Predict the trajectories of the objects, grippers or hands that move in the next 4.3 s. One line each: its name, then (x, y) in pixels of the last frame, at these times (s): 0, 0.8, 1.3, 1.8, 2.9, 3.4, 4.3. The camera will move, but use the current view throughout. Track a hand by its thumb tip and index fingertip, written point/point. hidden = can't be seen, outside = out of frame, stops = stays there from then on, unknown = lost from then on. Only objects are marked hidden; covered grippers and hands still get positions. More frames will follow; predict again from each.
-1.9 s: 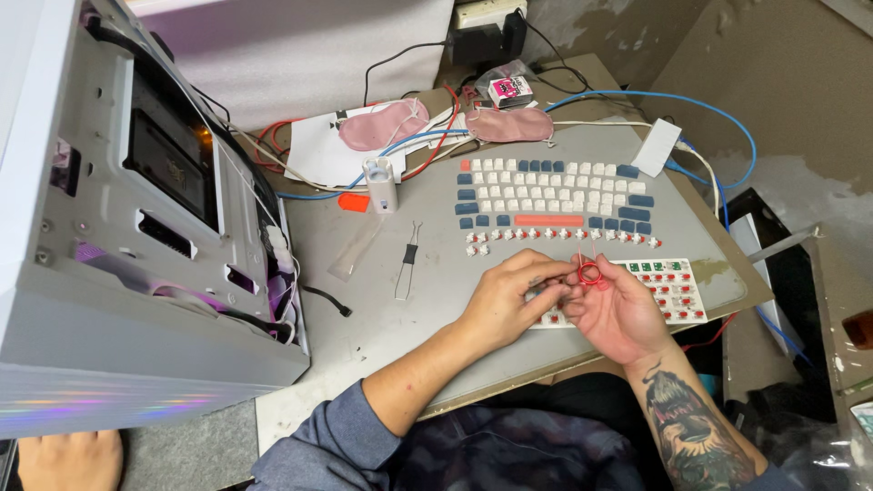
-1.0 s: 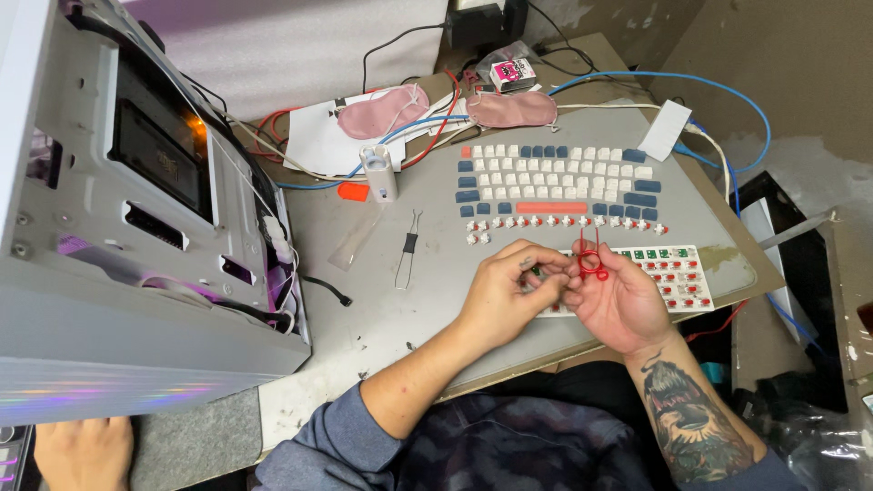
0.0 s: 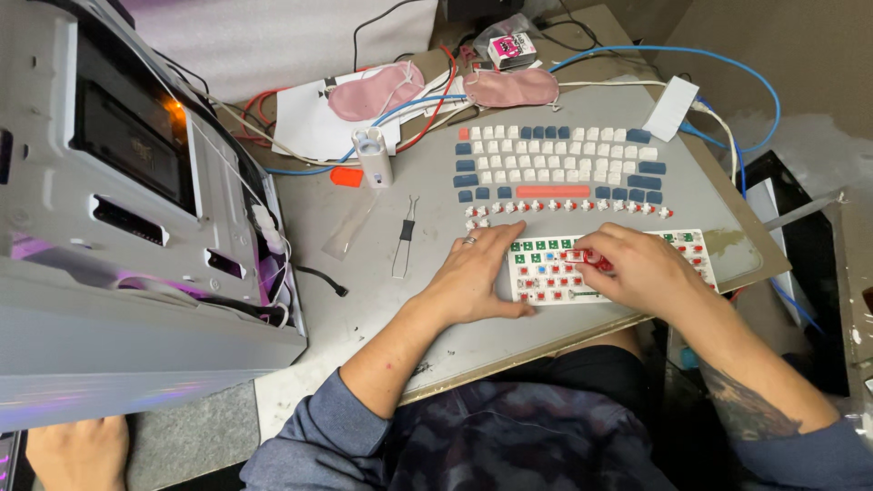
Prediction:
red switch puller: (589, 258) (643, 251) (574, 256) (567, 261) hidden (565, 259) hidden
left hand: (526, 319)/(519, 224) (517, 310)/(522, 223) (516, 314)/(520, 227) (516, 317)/(521, 229) (516, 319)/(521, 230) (517, 319)/(521, 230) (527, 322)/(530, 243)
right hand: (584, 271)/(581, 248) (623, 258)/(621, 233) (565, 269)/(566, 248) (560, 277)/(569, 256) (558, 269)/(564, 250) stops

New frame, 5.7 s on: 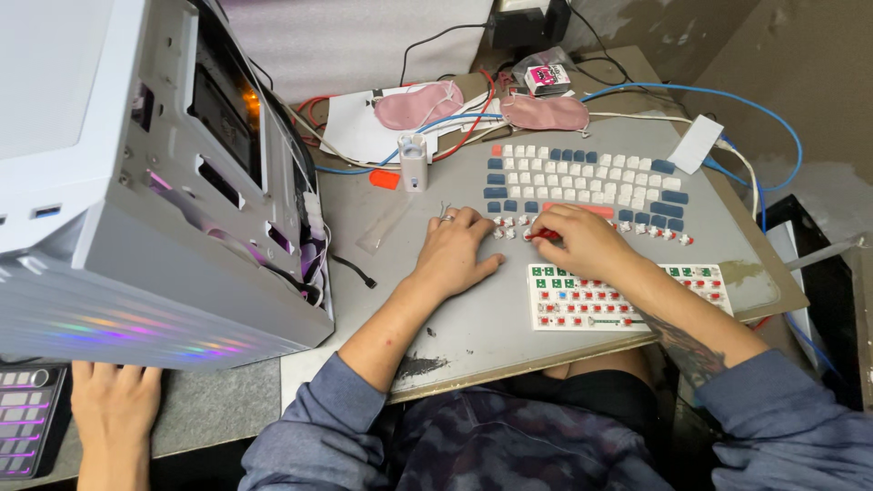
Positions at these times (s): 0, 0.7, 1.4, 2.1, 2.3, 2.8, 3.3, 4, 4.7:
red switch puller: (548, 235) (565, 231) (582, 226) (610, 232) (613, 232) (599, 229) (598, 230) stops
left hand: (499, 262)/(493, 227) (526, 236)/(526, 231) (528, 232)/(527, 221) (523, 230)/(525, 218) (548, 241)/(546, 222) (697, 375)/(722, 346) (158, 349)/(154, 325) (150, 361)/(150, 340) (159, 360)/(157, 335)
right hand: (538, 246)/(537, 236) (541, 245)/(536, 236) (572, 242)/(568, 223) (600, 244)/(599, 231) (602, 244)/(602, 231) (592, 244)/(589, 230) (590, 242)/(588, 230) (586, 246)/(586, 234) (585, 248)/(585, 237)

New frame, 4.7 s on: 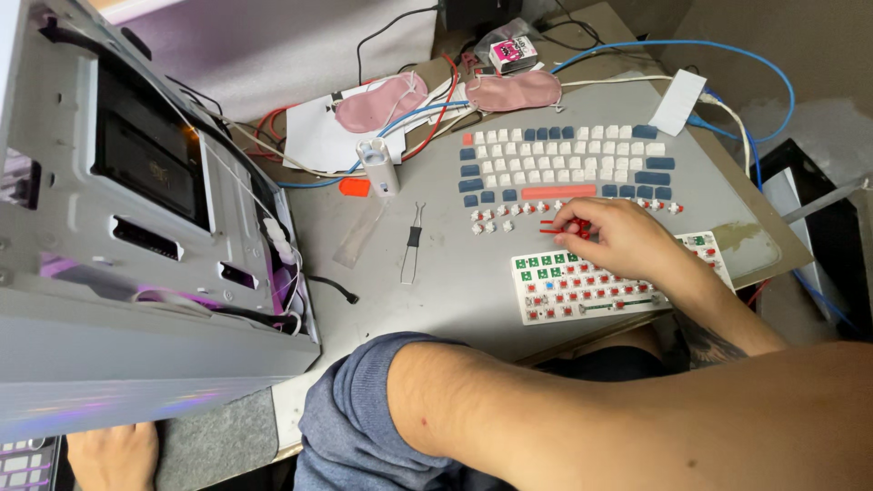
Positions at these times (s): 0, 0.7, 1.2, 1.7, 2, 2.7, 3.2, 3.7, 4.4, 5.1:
red switch puller: (572, 226) (594, 240) hidden hidden hidden hidden hidden hidden hidden hidden
left hand: (133, 399)/(127, 374) (551, 244)/(542, 240) (534, 324)/(531, 233) (535, 324)/(529, 229) (535, 322)/(531, 229) (536, 323)/(531, 229) (535, 322)/(531, 229) (540, 324)/(532, 236) (548, 322)/(539, 245) (547, 326)/(540, 244)
right hand: (561, 241)/(561, 228) (584, 255)/(584, 242) (588, 269)/(588, 257) (581, 276)/(579, 261) (580, 278)/(579, 259) (574, 275)/(576, 257) (571, 270)/(576, 253) (564, 271)/(563, 252) (562, 275)/(562, 259) (566, 276)/(568, 258)

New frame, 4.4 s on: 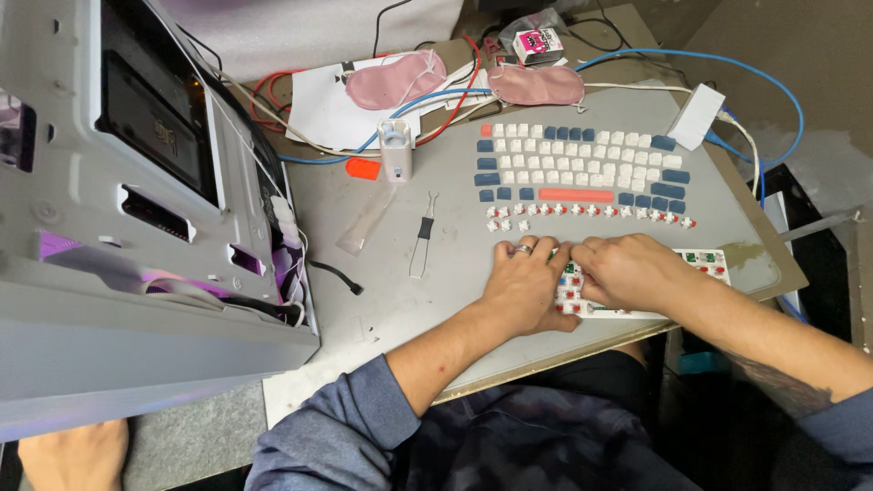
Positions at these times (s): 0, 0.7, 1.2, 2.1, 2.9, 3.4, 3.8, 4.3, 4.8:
red switch puller: hidden hidden (640, 228) (575, 226) (584, 240) (602, 231) (597, 231) (597, 233) (606, 228)
white and red key switch: hidden hidden (617, 226) (548, 223) (531, 221) (537, 214) (540, 217) stops
left hand: (571, 329)/(564, 249) (570, 332)/(566, 247) (575, 331)/(571, 239) (547, 233)/(549, 215) (533, 233)/(527, 222) (538, 230)/(534, 214) (545, 230)/(543, 220) (535, 214)/(533, 208) (577, 225)/(571, 230)
right hand: (588, 281)/(588, 264) (592, 283)/(594, 264) (638, 245)/(643, 224) (561, 239)/(560, 219) (573, 257)/(566, 240) (582, 237)/(589, 214) (589, 244)/(591, 220) (583, 244)/(587, 222) (592, 244)/(596, 216)

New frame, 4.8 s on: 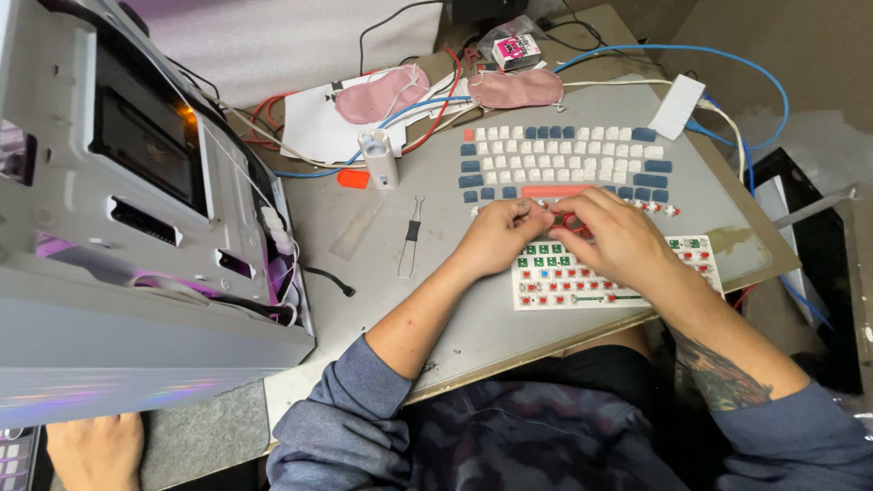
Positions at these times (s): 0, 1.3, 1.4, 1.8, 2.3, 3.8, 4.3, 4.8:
red switch puller: (570, 222) (584, 258) (582, 257) (581, 254) (583, 256) (588, 258) (583, 257) (580, 258)
left hand: (547, 221)/(544, 227) (563, 316)/(561, 227) (562, 316)/(562, 227) (560, 317)/(564, 225) (559, 317)/(563, 226) (563, 317)/(556, 243) stops
right hand: (559, 238)/(560, 211) (593, 270)/(599, 248) (590, 273)/(593, 246) (588, 264)/(591, 243) (587, 267)/(594, 249) (581, 270)/(588, 254) (584, 267)/(593, 251) (578, 268)/(586, 254)

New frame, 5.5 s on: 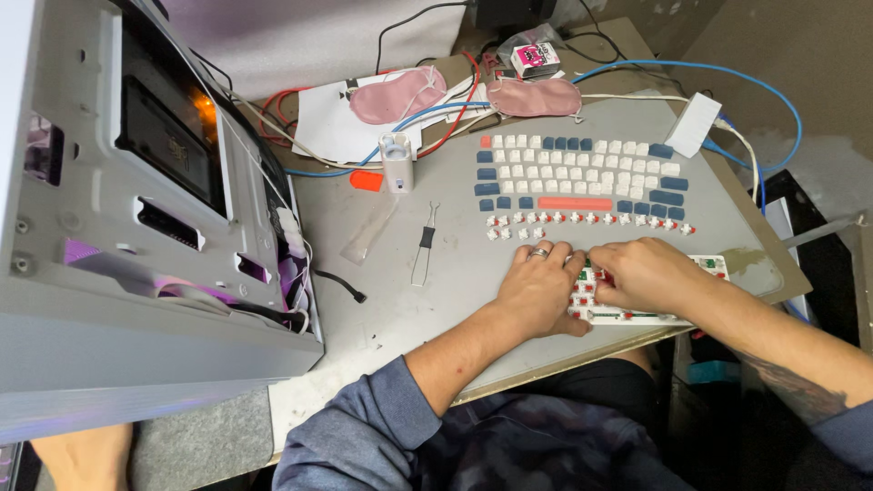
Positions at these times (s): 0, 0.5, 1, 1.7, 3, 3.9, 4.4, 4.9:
red switch puller: (600, 274) (602, 276) (602, 274) (603, 276) (590, 234) (598, 237) (634, 231) (576, 228)
left hand: (583, 336)/(578, 256) (582, 336)/(579, 256) (583, 338)/(578, 256) (582, 337)/(580, 256) (543, 234)/(549, 225) (558, 240)/(558, 229) (552, 212)/(553, 200) (512, 254)/(513, 226)
right hand: (601, 287)/(613, 274) (602, 287)/(610, 271) (600, 289)/(610, 273) (601, 289)/(613, 274) (576, 249)/(573, 230) (584, 251)/(585, 234) (618, 239)/(621, 226) (570, 245)/(574, 223)

